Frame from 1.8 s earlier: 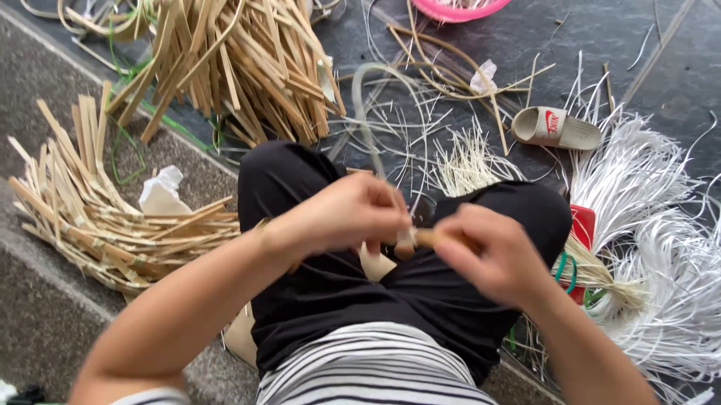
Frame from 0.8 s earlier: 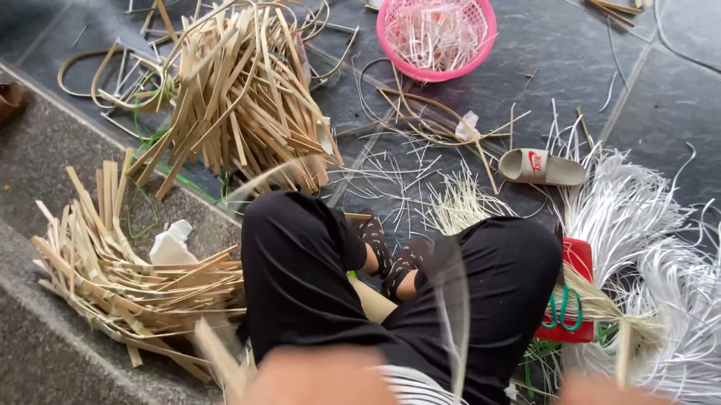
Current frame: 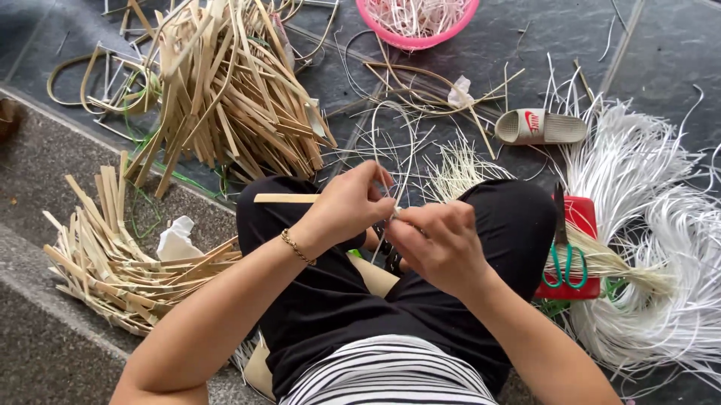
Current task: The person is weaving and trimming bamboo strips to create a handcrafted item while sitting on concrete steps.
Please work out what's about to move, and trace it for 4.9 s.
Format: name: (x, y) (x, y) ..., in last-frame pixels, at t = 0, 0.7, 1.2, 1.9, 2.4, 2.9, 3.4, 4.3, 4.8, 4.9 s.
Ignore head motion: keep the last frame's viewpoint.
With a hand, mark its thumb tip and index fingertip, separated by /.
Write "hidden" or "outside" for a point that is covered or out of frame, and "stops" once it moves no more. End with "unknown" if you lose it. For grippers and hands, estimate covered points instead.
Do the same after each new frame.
long flat bamboo strip: (397, 211) (409, 221) (411, 221) (425, 200) (426, 224) (313, 163) (326, 233) (335, 232) stops
thin pale binding strand: (403, 186) (475, 258) (417, 227) (458, 277) (491, 288) (442, 203) (354, 97) (359, 162) (369, 138) (368, 137)
left hand: (389, 204)/(385, 186) (402, 221)/(407, 180) (394, 225)/(407, 214) (422, 232)/(419, 196) (415, 245)/(415, 207) (306, 185)/(305, 170) (320, 238)/(317, 228) (330, 241)/(326, 222) (334, 237)/(331, 231) (334, 238)/(333, 234)
right hand: (398, 237)/(397, 224) (614, 248)/(635, 222) (412, 228)/(418, 207) (450, 205)/(434, 208) (466, 234)/(457, 229) (575, 253)/(556, 252) (387, 253)/(378, 241) (337, 253)/(331, 249) (335, 245)/(335, 243) (336, 245)/(336, 244)

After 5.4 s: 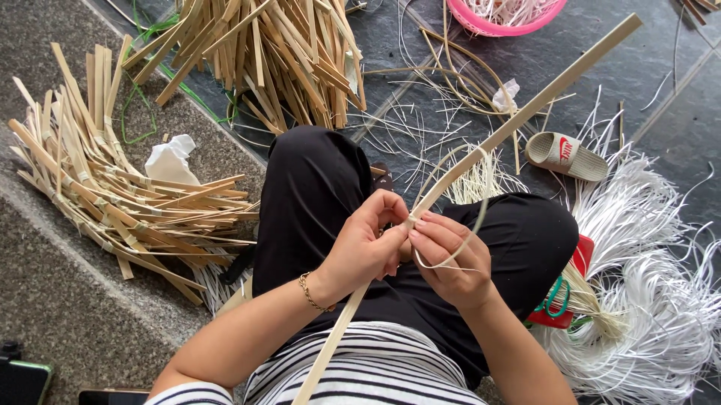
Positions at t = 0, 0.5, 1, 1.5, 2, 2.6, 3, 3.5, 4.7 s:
long flat bamboo strip: (412, 219) (412, 217) (415, 224) (403, 198) (406, 200) (407, 205) (409, 206) (415, 210) (418, 215)
thin pale binding strand: (482, 153) (484, 129) (472, 318) (609, 155) (505, 139) (481, 165) (526, 165) (464, 198) (473, 182)
left hand: (407, 224)/(404, 218) (408, 225)/(406, 213) (412, 227)/(413, 223) (399, 206)/(401, 203) (400, 200)/(416, 204) (399, 208)/(413, 214) (401, 208)/(417, 213) (406, 212)/(422, 221) (410, 214)/(425, 229)
right hand: (408, 239)/(414, 233) (418, 233)/(418, 222) (425, 225)/(430, 198) (632, 236)/(642, 229) (450, 257)/(440, 248) (469, 225)/(464, 236) (457, 230)/(463, 227) (414, 240)/(418, 235) (416, 229)/(422, 221)

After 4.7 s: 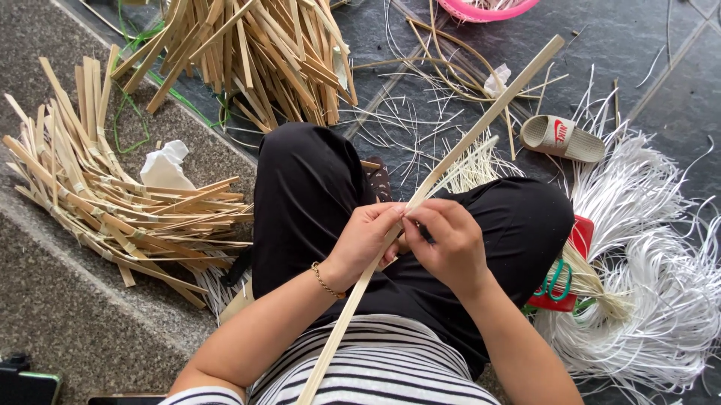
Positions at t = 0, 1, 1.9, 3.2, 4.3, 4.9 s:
long flat bamboo strip: (410, 206) (416, 214) (421, 225) (424, 226) (424, 231) (427, 232)
thin pale binding strand: (462, 169) (561, 179) (413, 241) (460, 228) (503, 322) (455, 225)
left hand: (401, 205)/(417, 220) (411, 226)/(426, 205) (411, 222)/(410, 221) (414, 240)/(419, 223) (415, 242)/(420, 233) (417, 244)/(420, 242)
right hand: (408, 220)/(413, 212) (491, 232)/(490, 230) (423, 261)/(428, 258) (423, 257)/(420, 246) (435, 255)/(435, 244) (520, 212)/(522, 214)

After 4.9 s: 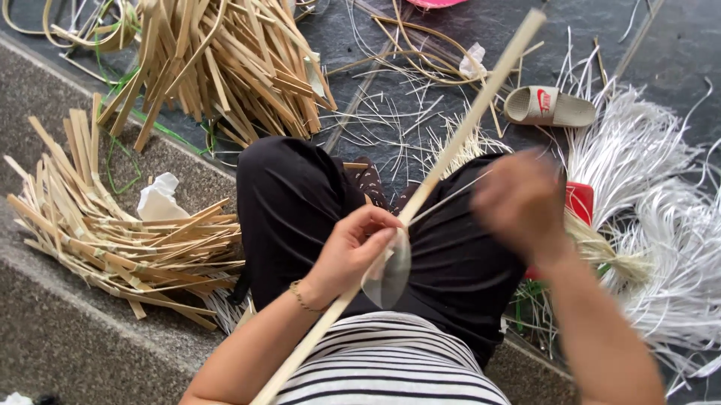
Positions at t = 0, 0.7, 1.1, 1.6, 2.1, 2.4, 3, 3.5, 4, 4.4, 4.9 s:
long flat bamboo strip: (402, 220) (414, 204) (397, 208) (357, 222) (352, 199) (336, 147) (342, 98) (348, 104) (390, 122) (369, 133) (408, 168)
thin pale binding strand: (434, 208) (468, 195) (447, 178) (401, 192) hidden hidden hidden hidden hidden hidden hidden
green-handled scissors: (547, 234) (550, 238) (578, 244) (454, 274) (499, 264) (560, 244) (559, 218) stops
thin pale binding strand: hidden hidden hidden hidden hidden hidden hidden hidden (411, 132) (561, 176) (491, 124)
left hand: (394, 234)/(398, 231) (406, 211)/(409, 206) (401, 214)/(406, 188) (359, 233)/(368, 199) (352, 218)/(358, 201) (335, 160)/(346, 143) (359, 103)/(362, 94) (364, 105)/(371, 103) (406, 130)/(403, 130) (389, 147)/(384, 147) (392, 185)/(397, 162)
right hand: (494, 183)/(497, 185) (529, 257)/(560, 236) (558, 263)/(582, 239) (448, 306)/(449, 257) (485, 272)/(505, 245) (542, 256)/(562, 247) (439, 154)/(440, 149) (425, 163)/(429, 164) (424, 130)/(426, 116) (581, 165)/(573, 174) (495, 119)/(492, 112)

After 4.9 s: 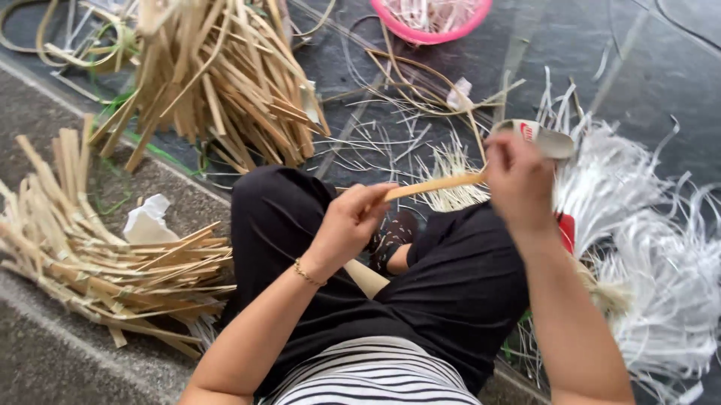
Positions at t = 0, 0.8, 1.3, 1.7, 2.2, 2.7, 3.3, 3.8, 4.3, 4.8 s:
long flat bamboo strip: (406, 191) (379, 208) (380, 208) (380, 219) (382, 212) (378, 225) (377, 220) (378, 226) stops
thin pale binding strand: (487, 152) (394, 278) (381, 275) (381, 193) (376, 257) (381, 199) (384, 278) (382, 187) (376, 230) (383, 213)
left hand: (390, 207)/(396, 184) (381, 218)/(377, 209) (372, 217)/(376, 203) (375, 227)/(376, 212) (375, 217)/(382, 210) (373, 231)/(373, 209) (371, 226)/(376, 217) (369, 232)/(374, 217) stops
right hand: (491, 147)/(489, 141) (388, 238)/(387, 235) (381, 236)/(376, 227) (383, 200)/(386, 204) (380, 247)/(373, 242) (376, 199)/(384, 209) (374, 253)/(371, 248) (385, 205)/(394, 214) (388, 232)/(384, 228) (389, 220)/(389, 218)

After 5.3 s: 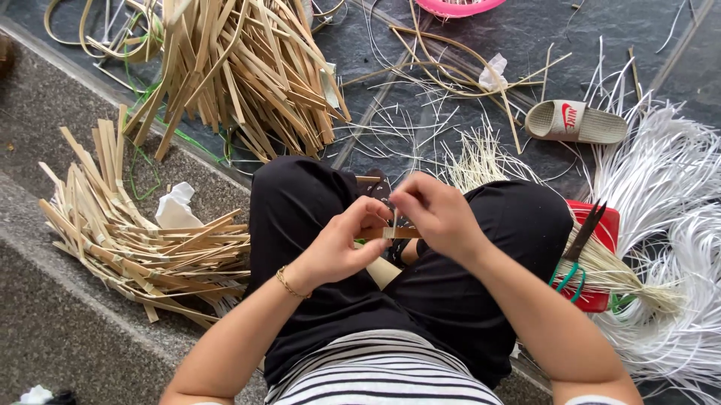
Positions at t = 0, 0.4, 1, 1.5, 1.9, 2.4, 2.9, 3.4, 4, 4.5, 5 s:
long flat bamboo strip: (389, 233) (389, 223) (396, 232) (390, 223) (397, 182) (315, 137) (355, 228) (352, 233) stops
thin pale binding strand: (395, 214) (400, 281) (395, 172) (404, 161) (401, 180) (367, 97) (386, 187) (382, 190) (379, 191) (378, 192) (373, 196)
left hand: (386, 241)/(389, 222) (385, 230)/(390, 218) (387, 244)/(398, 221) (397, 232)/(389, 206) (376, 185)/(382, 176) (330, 77)/(340, 85) (358, 195)/(376, 202) stops
right hand: (397, 201)/(397, 204) (404, 233)/(401, 227) (388, 204)/(392, 217) (394, 194)/(398, 209) (408, 187)/(406, 182) (385, 121)/(381, 116) (398, 201)/(395, 194) (389, 192)/(405, 178) (387, 192)/(405, 178) (386, 193)/(402, 179) (382, 197)/(399, 186)

